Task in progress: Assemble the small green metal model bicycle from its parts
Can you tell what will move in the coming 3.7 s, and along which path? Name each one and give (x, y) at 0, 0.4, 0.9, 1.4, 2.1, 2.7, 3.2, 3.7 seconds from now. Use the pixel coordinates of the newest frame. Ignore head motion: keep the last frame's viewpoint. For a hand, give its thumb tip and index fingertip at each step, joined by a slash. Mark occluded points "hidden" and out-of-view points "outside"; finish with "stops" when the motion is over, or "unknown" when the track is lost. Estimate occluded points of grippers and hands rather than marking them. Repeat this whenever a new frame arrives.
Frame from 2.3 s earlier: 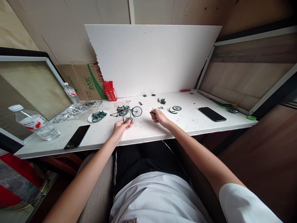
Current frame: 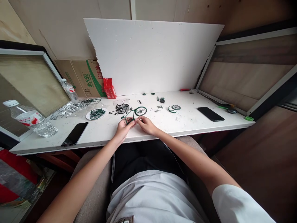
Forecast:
tiny dark bicycle part: hidden hidden hidden (165, 105) (152, 101) (134, 118) stops
right hand: (136, 119)/(136, 123) (135, 119)/(137, 123) (148, 107)/(149, 106) (166, 106)/(165, 108) (151, 101)/(150, 103) (134, 119)/(133, 120) stops

